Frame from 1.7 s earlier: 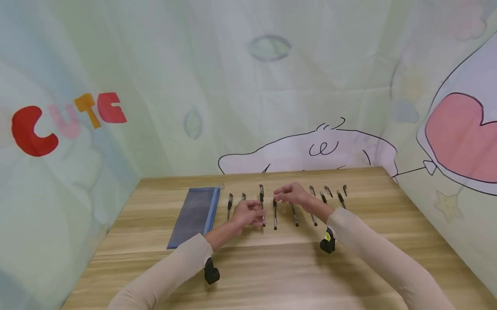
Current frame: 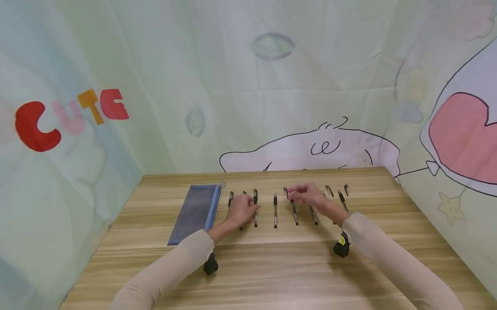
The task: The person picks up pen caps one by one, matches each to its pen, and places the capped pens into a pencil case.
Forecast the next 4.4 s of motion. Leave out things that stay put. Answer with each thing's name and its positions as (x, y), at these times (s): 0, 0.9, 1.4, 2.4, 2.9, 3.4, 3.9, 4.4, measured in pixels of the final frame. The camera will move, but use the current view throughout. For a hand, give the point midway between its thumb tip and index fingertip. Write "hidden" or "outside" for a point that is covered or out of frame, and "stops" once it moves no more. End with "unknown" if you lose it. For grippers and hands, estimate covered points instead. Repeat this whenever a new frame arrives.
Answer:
pen cap with black clip: (286, 192) (286, 192) (286, 192) (286, 192) (286, 192) (281, 188) (277, 183) (282, 180)
left hand: (249, 208) (268, 214) (265, 207) (261, 203) (262, 202) (263, 203) (263, 204) (268, 204)
right hand: (280, 193) (286, 194) (285, 195) (280, 188) (275, 188) (272, 188) (268, 183) (273, 178)

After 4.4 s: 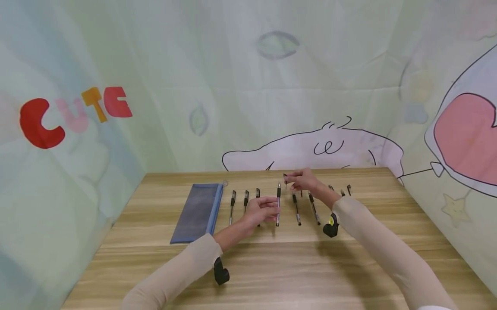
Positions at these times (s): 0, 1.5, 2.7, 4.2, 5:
pen cap with black clip: (285, 179) (283, 181) (282, 183) (274, 191) (272, 192)
right hand: (276, 178) (274, 179) (270, 183) (283, 185) (288, 187)

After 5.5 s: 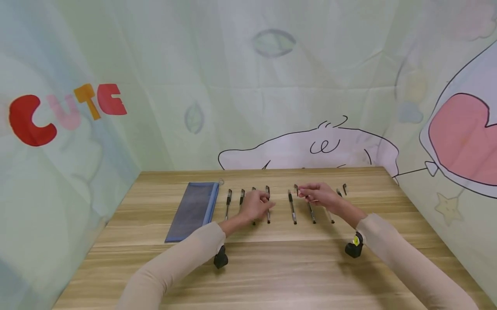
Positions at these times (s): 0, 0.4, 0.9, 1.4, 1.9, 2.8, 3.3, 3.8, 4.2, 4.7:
black gel pen: (292, 207) (292, 207) (292, 206) (291, 206) (284, 201) (262, 201) (263, 202) (266, 205) (268, 206) (273, 205)
pen cap with black clip: (297, 189) (297, 189) (297, 189) (297, 189) (297, 189) (297, 189) (297, 189) (295, 189) (290, 185) (288, 182)
left hand: (263, 199) (276, 200) (282, 201) (282, 205) (276, 201) (254, 201) (255, 203) (259, 207) (260, 206) (264, 206)
right hand: (290, 189) (295, 189) (298, 189) (298, 190) (300, 190) (300, 186) (294, 182) (284, 186) (280, 183) (276, 179)

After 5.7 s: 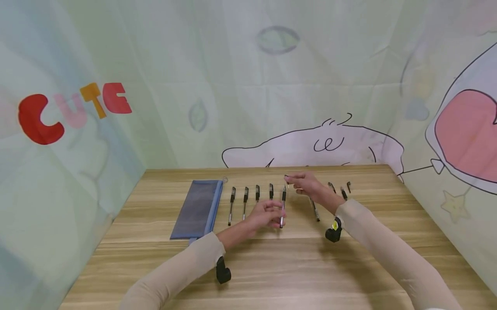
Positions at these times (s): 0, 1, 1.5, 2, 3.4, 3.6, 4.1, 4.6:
right hand: (276, 178) (273, 183) (275, 182) (273, 184) (295, 188) (297, 188) (302, 190) (302, 191)

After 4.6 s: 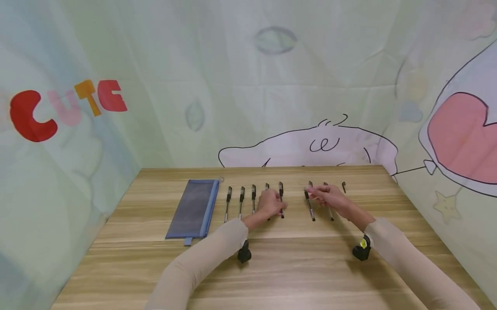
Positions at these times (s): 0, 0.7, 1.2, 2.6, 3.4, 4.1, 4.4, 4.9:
black gel pen: (310, 204) (310, 204) (310, 204) (273, 206) (272, 208) (274, 208) (275, 208) (280, 210)
pen cap with black clip: (311, 184) (311, 184) (311, 184) (311, 184) (311, 184) (303, 184) (300, 179) (294, 177)
left hand: (275, 205) (299, 203) (302, 207) (265, 204) (265, 206) (266, 207) (267, 206) (273, 209)
right hand: (298, 191) (311, 193) (315, 193) (311, 187) (302, 181) (294, 183) (290, 179) (282, 176)

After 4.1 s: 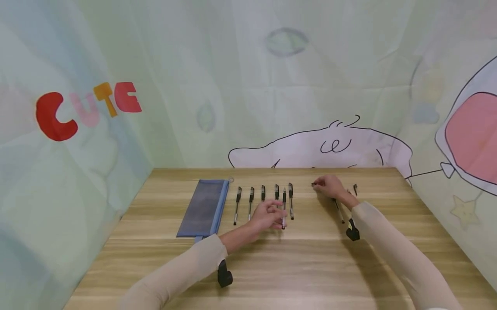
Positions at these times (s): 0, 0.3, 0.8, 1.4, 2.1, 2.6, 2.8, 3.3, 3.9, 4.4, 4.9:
black gel pen: (284, 208) (285, 209) (290, 211) (292, 212) (293, 210) (292, 210) (290, 210) (290, 208) (296, 207) (297, 199) (304, 195)
pen cap with black clip: (314, 185) (310, 181) (304, 179) (297, 181) (295, 187) (293, 189) (293, 189) (292, 189) (296, 188) (295, 182) (303, 180)
left hand: (276, 208) (277, 207) (283, 209) (285, 210) (285, 211) (285, 210) (286, 211) (285, 208) (289, 208) (289, 202) (296, 197)
right hand: (304, 185) (300, 180) (292, 177) (288, 181) (285, 185) (283, 186) (282, 189) (281, 187) (288, 187) (302, 189) (314, 191)

